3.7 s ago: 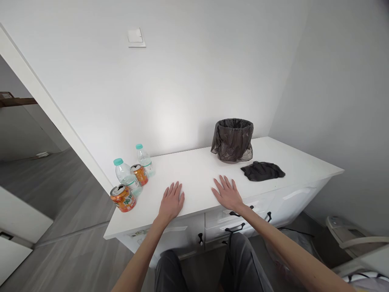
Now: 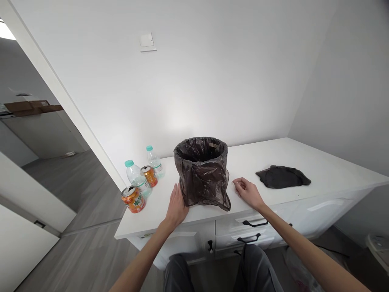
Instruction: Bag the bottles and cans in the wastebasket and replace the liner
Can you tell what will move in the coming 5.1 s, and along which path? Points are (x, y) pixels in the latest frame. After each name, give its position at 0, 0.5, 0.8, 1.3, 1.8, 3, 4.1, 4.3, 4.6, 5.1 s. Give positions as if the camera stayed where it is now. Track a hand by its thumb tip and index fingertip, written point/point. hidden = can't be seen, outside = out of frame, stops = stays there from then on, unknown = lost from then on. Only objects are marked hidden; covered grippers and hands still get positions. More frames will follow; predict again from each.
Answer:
clear bottle with teal cap: (154, 163) (154, 163) (161, 160) (167, 114) (195, 146) (188, 158) (188, 158) (188, 158) hidden hidden
clear bottle with teal cap: (138, 180) (138, 180) (138, 180) (138, 180) (138, 180) (138, 180) (169, 119) (202, 145) (198, 152) (181, 159)
left hand: (186, 204)/(187, 183) (157, 151)/(152, 144) (161, 150)/(161, 145) (151, 111)/(147, 89) (198, 136)/(195, 131) (166, 158)/(166, 154) (153, 108)/(147, 77) (201, 131)/(201, 121) (205, 150)/(207, 146) (152, 155)/(151, 149)

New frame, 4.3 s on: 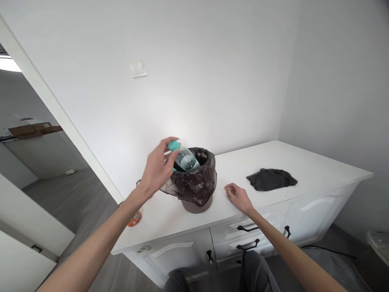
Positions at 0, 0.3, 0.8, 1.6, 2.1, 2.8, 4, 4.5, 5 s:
clear bottle with teal cap: (185, 158) (187, 163) (174, 171) stops
orange soda can: (139, 184) (139, 184) (139, 184) (175, 169) (187, 164) (191, 169) hidden hidden hidden
orange soda can: (134, 217) (134, 217) (134, 217) (134, 217) (134, 217) (127, 203) (191, 167) stops
left hand: (178, 148)/(179, 139) (189, 162)/(192, 158) (145, 169)/(145, 164) unknown

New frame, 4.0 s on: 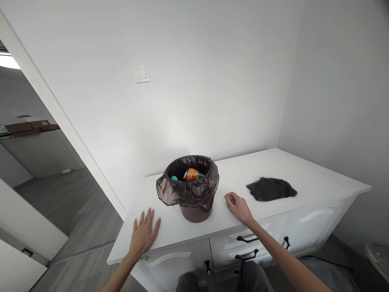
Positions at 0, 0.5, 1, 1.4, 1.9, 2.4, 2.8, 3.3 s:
translucent black trash bag: (190, 187) (190, 187) (190, 187) (190, 187) (190, 187) (190, 187) (191, 173) (187, 159)
left hand: (159, 222)/(153, 211) (158, 222)/(153, 211) (156, 223)/(153, 212) (155, 224)/(153, 212) (159, 215)/(160, 209) (167, 169)/(164, 165) (178, 149)/(174, 145) (157, 130)/(152, 131)
right hand: (226, 197)/(225, 200) (226, 198)/(225, 200) (226, 197)/(225, 200) (224, 198)/(225, 201) (222, 196)/(225, 202) (213, 170)/(216, 175) (210, 153)/(211, 154) (206, 130)/(211, 131)

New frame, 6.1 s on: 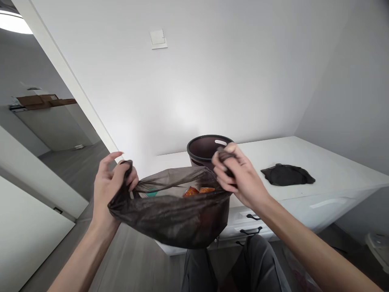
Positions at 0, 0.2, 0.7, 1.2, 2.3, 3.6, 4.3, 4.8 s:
translucent black trash bag: (177, 210) (177, 230) (170, 239) (189, 219) (215, 260) (243, 289) (225, 284) (216, 271)
left hand: (134, 165)/(121, 158) (160, 161)/(150, 151) (161, 186)/(165, 170) (145, 175)/(158, 174) (170, 193)/(153, 197) (222, 207)/(215, 238) (220, 230)/(216, 242) (204, 210)/(198, 237)
right hand: (222, 155)/(230, 162) (185, 179)/(194, 181) (167, 190)/(177, 193) (236, 153)/(232, 153) (254, 203)/(224, 206) (223, 189)/(220, 206) (216, 191)/(203, 195) (223, 217)/(217, 208)

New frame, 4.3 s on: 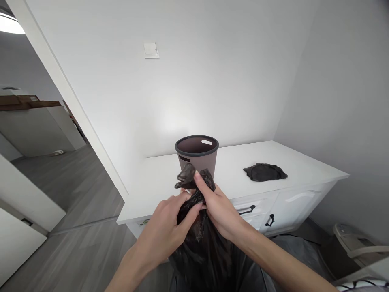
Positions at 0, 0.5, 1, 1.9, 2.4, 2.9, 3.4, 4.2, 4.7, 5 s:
translucent black trash bag: (199, 247) (192, 234) (211, 224) (209, 209) (189, 234) (209, 227) (244, 213) (241, 147) (243, 151) (242, 151)
left hand: (198, 206)/(194, 216) (183, 186)/(178, 209) (196, 170)/(205, 177) (168, 165)/(173, 169) (191, 159)/(197, 169) (212, 161)/(218, 179) (196, 172)/(200, 166) (170, 186)/(170, 190) stops
right hand: (195, 173)/(186, 182) (201, 195)/(195, 187) (209, 181)/(199, 187) (239, 209)/(239, 217) (190, 195)/(197, 196) (214, 197)/(224, 209) (236, 187)/(240, 188) (237, 151)/(234, 150) (232, 160)/(233, 159) (230, 167)/(228, 158)

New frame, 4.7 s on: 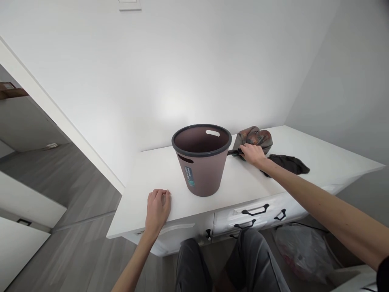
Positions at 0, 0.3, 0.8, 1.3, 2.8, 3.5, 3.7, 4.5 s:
spare black trash bag: (286, 165) (286, 165) (286, 165) (286, 165) (233, 244) (216, 251) (221, 254) (248, 232)
left hand: (169, 193)/(170, 196) (169, 194)/(169, 196) (173, 194)/(170, 193) (173, 193)/(170, 190) (242, 264)/(227, 213) (205, 243)/(193, 249) (199, 229)/(196, 220) (193, 213)/(181, 184)
right hand: (241, 153)/(242, 151) (240, 162)/(237, 151) (239, 179)/(237, 170) (252, 175)/(252, 168) (304, 250)/(275, 240) (307, 275)/(270, 224) (331, 285)/(305, 275) outside/(317, 202)

